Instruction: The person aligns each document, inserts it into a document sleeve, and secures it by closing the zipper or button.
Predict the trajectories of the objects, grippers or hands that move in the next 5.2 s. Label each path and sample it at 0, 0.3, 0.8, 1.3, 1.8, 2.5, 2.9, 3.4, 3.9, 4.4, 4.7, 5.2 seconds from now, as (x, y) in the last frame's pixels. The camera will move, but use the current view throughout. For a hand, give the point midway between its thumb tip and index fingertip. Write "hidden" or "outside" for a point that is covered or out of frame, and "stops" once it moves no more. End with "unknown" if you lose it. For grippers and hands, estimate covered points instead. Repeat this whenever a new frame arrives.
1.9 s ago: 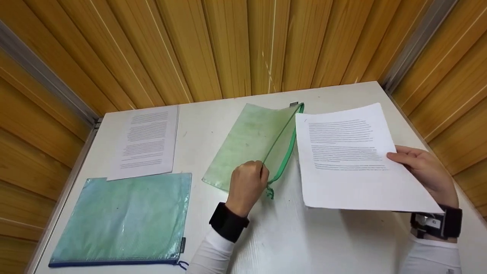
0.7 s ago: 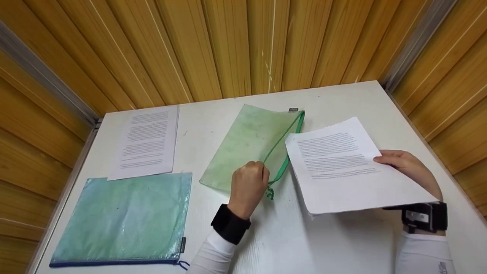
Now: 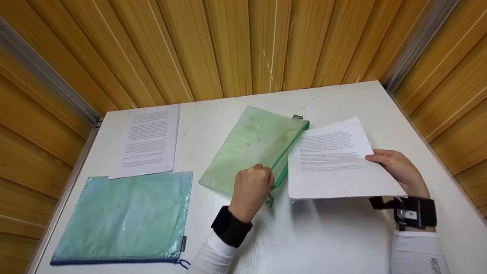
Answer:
stack of printed white pages: (336, 160) (330, 158) (321, 153) (322, 153) (322, 152) (321, 157) (318, 158) (311, 157) (306, 158) (299, 159) (293, 158) (287, 158)
left hand: (269, 181) (271, 182) (269, 184) (276, 190) (277, 189) (278, 193) (273, 192) (276, 186) (277, 183) (282, 181) stops
right hand: (365, 157) (363, 154) (356, 152) (358, 151) (358, 151) (359, 151) (357, 150) (346, 151) (339, 156) (332, 156) (328, 158) (324, 162)

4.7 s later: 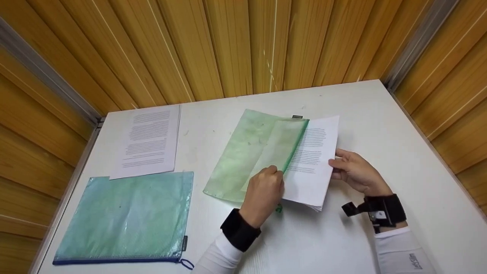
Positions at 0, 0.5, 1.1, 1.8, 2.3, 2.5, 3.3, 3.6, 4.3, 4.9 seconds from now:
stack of printed white pages: (294, 158) (288, 158) (285, 158) (279, 159) (275, 158) (274, 158) (272, 159) (272, 159) (270, 159) (268, 159)
light green translucent zipper pouch: (256, 155) (259, 156) (260, 156) (263, 158) (265, 159) stops
left hand: (283, 182) (286, 182) (286, 182) (288, 183) (291, 186) (291, 186) (292, 190) (292, 188) (291, 190) (292, 179)
right hand: (329, 158) (325, 161) (324, 166) (319, 169) (317, 171) (316, 172) (313, 172) stops

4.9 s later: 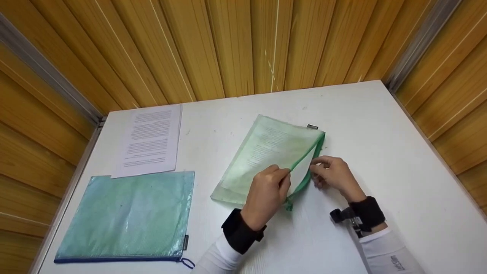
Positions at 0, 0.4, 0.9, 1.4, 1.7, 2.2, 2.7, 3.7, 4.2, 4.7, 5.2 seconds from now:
right hand: (314, 169) (299, 188) (293, 197) (298, 179) (299, 178) (299, 178) (298, 187) (301, 189) (300, 187) (302, 184) (304, 182)

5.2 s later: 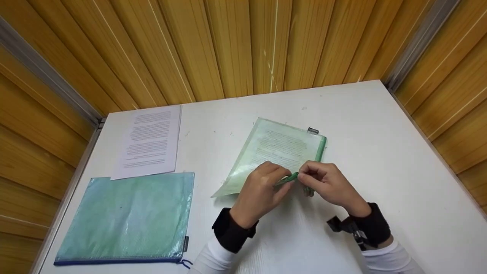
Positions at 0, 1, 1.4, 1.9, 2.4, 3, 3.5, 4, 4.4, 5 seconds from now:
left hand: (295, 182) (292, 180) (290, 178) (289, 179) (289, 178) (288, 176) (288, 175) stops
right hand: (303, 182) (304, 178) (305, 174) (305, 174) (307, 172) (311, 170) (311, 170) (314, 168) stops

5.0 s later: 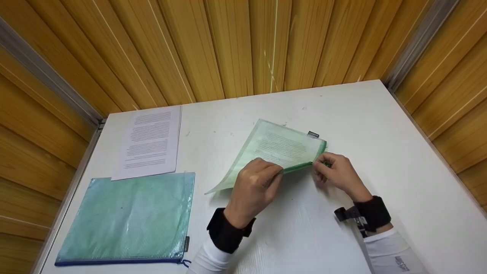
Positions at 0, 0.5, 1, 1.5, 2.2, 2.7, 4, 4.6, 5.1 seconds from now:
left hand: (286, 174) (285, 173) (285, 174) (285, 173) (283, 171) (283, 171) (279, 170) (275, 168) (273, 166)
right hand: (318, 168) (322, 168) (325, 167) (325, 167) (327, 166) (329, 166) (333, 163) (336, 161) (340, 161)

